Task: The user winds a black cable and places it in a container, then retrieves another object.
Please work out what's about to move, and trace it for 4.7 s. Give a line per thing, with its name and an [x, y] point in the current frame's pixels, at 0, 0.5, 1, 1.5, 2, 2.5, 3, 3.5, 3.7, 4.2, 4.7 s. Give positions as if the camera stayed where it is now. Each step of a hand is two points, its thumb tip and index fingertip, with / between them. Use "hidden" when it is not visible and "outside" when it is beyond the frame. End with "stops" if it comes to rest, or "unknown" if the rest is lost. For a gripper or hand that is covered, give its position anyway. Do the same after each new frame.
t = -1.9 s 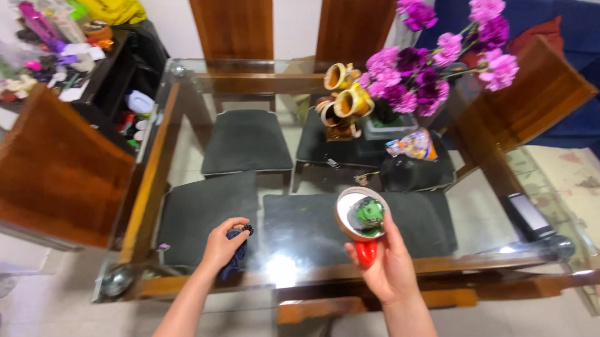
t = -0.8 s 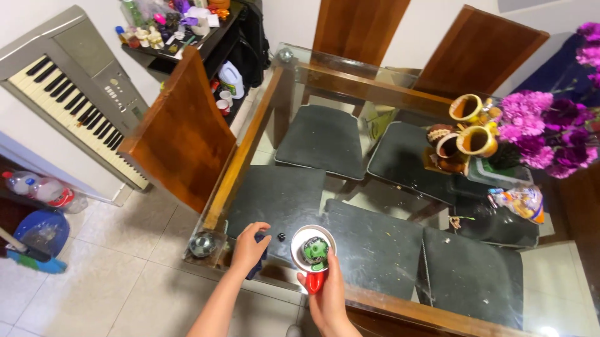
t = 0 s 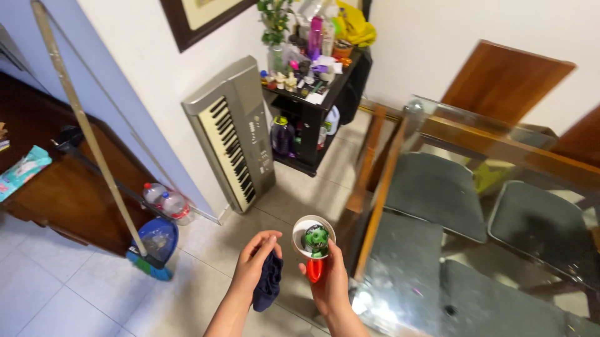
bowl with green and black toy: [314, 237] [276, 148] [291, 103] [313, 92] [322, 101] [316, 100] [316, 93] stops
dark blue cloth: [268, 280] [237, 184] [261, 125] [282, 93] [301, 82] [313, 81] stops
red plastic piece: [314, 270] [278, 170] [292, 122] [312, 108] [319, 107] [324, 107] [321, 94] [318, 78] [315, 76] [302, 73] [239, 70]
left hand: [274, 240]/[283, 238] [234, 158]/[238, 154] [258, 108]/[256, 103] [283, 79]/[282, 76] [304, 70]/[301, 66] [315, 76]/[314, 71] [318, 70]/[315, 61] [319, 56]/[318, 52] [317, 55]/[317, 51] [294, 65]/[294, 65] [240, 74]/[233, 63]
right hand: [333, 243]/[319, 237] [290, 150]/[285, 149] [302, 106]/[297, 109] [321, 97]/[318, 99] [328, 104]/[330, 106] [322, 103]/[324, 105] [329, 92]/[328, 95] [326, 73]/[322, 74] [324, 68]/[320, 69] [312, 64]/[305, 65] [252, 61]/[242, 64]

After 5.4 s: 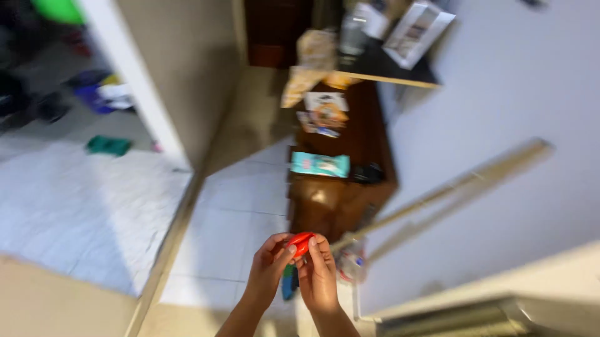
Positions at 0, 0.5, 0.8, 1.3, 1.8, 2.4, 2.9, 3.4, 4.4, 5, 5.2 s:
red plastic piece: [300, 244] [195, 174] [133, 155] [35, 109] outside outside outside outside outside outside outside
left hand: [292, 247]/[295, 238] [191, 180]/[191, 177] [134, 158]/[127, 155] [33, 107]/[28, 111] outside outside outside outside outside outside outside
right hand: [317, 240]/[308, 240] [207, 164]/[201, 168] [144, 145]/[138, 149] [49, 103]/[43, 106] outside outside outside outside outside outside outside

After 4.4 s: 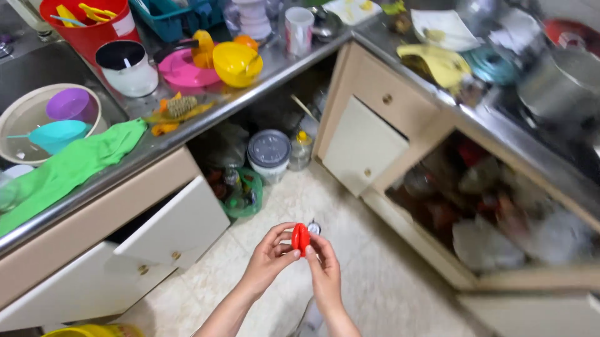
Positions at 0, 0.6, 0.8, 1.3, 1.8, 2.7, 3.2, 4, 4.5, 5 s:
red plastic piece: [300, 239] [291, 147] [279, 145] [245, 154] [229, 127] hidden hidden hidden hidden hidden
left hand: [298, 253]/[296, 224] [293, 154]/[287, 137] [281, 153]/[276, 138] [247, 159]/[240, 150] [233, 132]/[224, 126] [239, 137]/[236, 129] [262, 127]/[261, 124] [266, 170]/[271, 177] [187, 279]/[202, 284] outside
right hand: [309, 247]/[309, 234] [298, 152]/[295, 145] [286, 149]/[283, 142] [263, 139]/[260, 137] [233, 144]/[228, 131] [249, 142]/[248, 132] [258, 132]/[258, 125] [285, 178]/[285, 175] [220, 255]/[210, 250] outside

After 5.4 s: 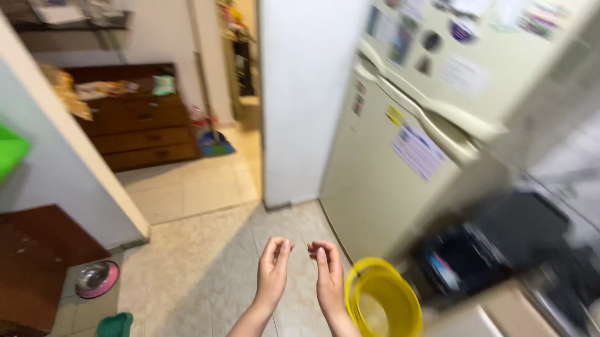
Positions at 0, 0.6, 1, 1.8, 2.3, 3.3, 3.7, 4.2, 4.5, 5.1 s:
left hand: [287, 244]/[291, 248] [200, 165]/[206, 168] [176, 122]/[182, 127] [178, 69]/[182, 73] [203, 51]/[206, 55] [278, 45]/[279, 49] [301, 42]/[301, 45] [330, 40]/[330, 43] [343, 40]/[343, 42] [343, 47]/[342, 46]
right hand: [320, 249]/[313, 244] [231, 160]/[225, 160] [198, 122]/[193, 123] [194, 68]/[191, 69] [213, 50]/[212, 50] [285, 46]/[283, 47] [307, 44]/[305, 45] [337, 39]/[336, 40] [350, 40]/[348, 41] [355, 41]/[352, 43]

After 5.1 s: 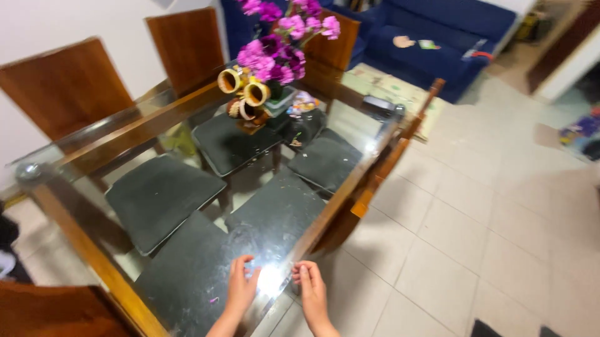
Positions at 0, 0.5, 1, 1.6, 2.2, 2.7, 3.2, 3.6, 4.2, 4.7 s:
small black hair clip: [248, 274] [242, 272] [263, 253] [273, 256] [333, 229] [356, 161] [332, 126] [332, 124] [336, 131] [318, 142]
dried flower scrap: [296, 143] [296, 143] [296, 143] [296, 143] [296, 143] [296, 143] [296, 143] [296, 140] [308, 142] [326, 145]
left hand: [260, 269]/[253, 259] [244, 278]/[243, 269] [264, 262]/[260, 251] [272, 263]/[271, 255] [313, 237]/[311, 234] [309, 189]/[307, 187] [294, 153]/[293, 143] [299, 150]/[297, 147] [297, 132]/[299, 131] [321, 116]/[324, 116]
right hand: [304, 268]/[296, 269] [278, 251]/[273, 253] [272, 251]/[268, 245] [278, 261]/[276, 253] [334, 232]/[335, 225] [356, 163]/[356, 158] [331, 128]/[332, 124] [330, 126]/[331, 121] [336, 131]/[332, 130] [330, 128]/[314, 135]

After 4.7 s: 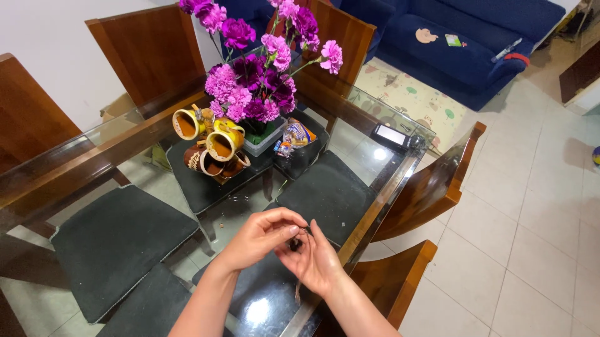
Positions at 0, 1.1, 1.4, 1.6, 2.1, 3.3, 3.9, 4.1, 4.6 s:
small black hair clip: [295, 244] [326, 212] [333, 204] [329, 207] [327, 206] [330, 215] outside outside outside
dried flower scrap: [298, 292] [327, 221] [333, 212] [330, 214] [328, 215] hidden outside outside hidden
green stem piece: [282, 183] [282, 183] [286, 185] [278, 193] [335, 202] [336, 217] outside outside outside
tiny pale scrap: [291, 216] [291, 216] [291, 216] [291, 216] [291, 216] hidden outside outside outside
left hand: [295, 231]/[302, 226] [278, 203]/[277, 196] [279, 188]/[280, 187] [272, 199]/[271, 198] [320, 212]/[316, 209] [284, 253]/[281, 246] outside outside outside
right hand: [315, 221]/[291, 231] [341, 197]/[320, 198] [350, 191]/[328, 191] [344, 192]/[325, 194] [335, 193]/[323, 195] [336, 201]/[326, 205] [297, 326]/outside outside outside

